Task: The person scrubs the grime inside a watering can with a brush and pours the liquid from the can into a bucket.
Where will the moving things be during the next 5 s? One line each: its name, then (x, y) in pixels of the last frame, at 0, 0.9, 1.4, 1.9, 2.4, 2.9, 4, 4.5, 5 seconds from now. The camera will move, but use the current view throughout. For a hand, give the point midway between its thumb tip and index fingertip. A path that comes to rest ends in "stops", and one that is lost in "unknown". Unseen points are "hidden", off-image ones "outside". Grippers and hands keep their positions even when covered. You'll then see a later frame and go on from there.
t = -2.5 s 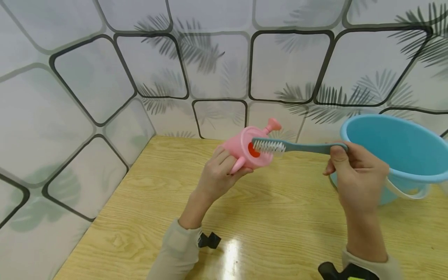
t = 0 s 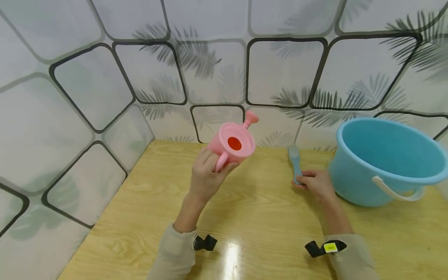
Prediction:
pink watering can: (232, 144) (230, 143) (230, 143) (238, 140) (264, 130) (297, 122) (342, 114) stops
left hand: (229, 167) (228, 165) (228, 164) (237, 161) (260, 152) (293, 145) (347, 131) stops
right hand: (297, 175) (296, 186) (294, 186) (295, 180) (313, 170) (393, 150) (445, 149) (439, 148) (440, 147)

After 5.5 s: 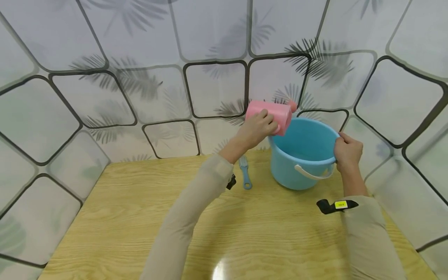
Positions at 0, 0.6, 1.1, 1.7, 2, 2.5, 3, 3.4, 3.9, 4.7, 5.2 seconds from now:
pink watering can: (270, 117) (275, 116) (278, 112) (279, 114) (280, 113) (283, 111) (288, 110) (291, 108) (294, 107) (301, 103) (303, 100)
left hand: (274, 130) (276, 127) (280, 125) (280, 121) (281, 121) (286, 118) (291, 117) (295, 115) (295, 118) (305, 115) (308, 114)

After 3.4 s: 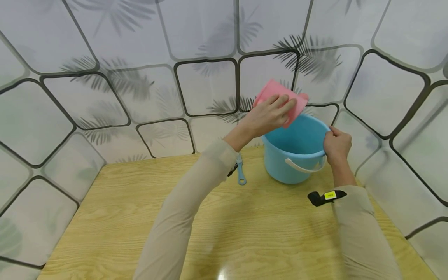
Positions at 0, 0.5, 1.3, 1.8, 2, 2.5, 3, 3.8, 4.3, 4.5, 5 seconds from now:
pink watering can: (280, 103) (284, 102) (290, 98) (292, 95) (292, 95) (293, 94) (296, 106) (289, 104) (287, 107) (295, 113) (291, 105)
left hand: (284, 110) (285, 113) (294, 110) (297, 108) (297, 109) (299, 109) (300, 120) (297, 120) (294, 121) (297, 123) (299, 119)

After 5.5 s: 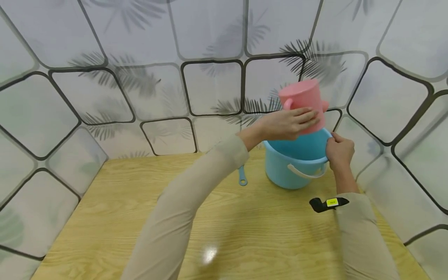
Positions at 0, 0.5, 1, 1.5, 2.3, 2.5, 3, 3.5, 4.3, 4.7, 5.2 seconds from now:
pink watering can: (303, 107) (306, 110) (302, 107) (306, 108) (300, 113) (297, 114) (284, 119) (267, 120) (256, 122) (241, 127) (230, 135)
left hand: (304, 124) (308, 127) (300, 123) (313, 124) (299, 129) (296, 130) (286, 130) (271, 128) (261, 132) (247, 135) (228, 149)

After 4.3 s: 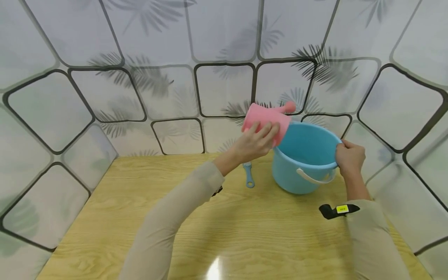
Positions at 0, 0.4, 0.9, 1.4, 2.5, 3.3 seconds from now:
pink watering can: (267, 124) (251, 129) (240, 137) (211, 148) (163, 170) (160, 171)
left hand: (271, 134) (257, 137) (237, 150) (211, 155) (163, 170) (158, 175)
right hand: (342, 142) (341, 142) (342, 143) (354, 136) (260, 152) (248, 161)

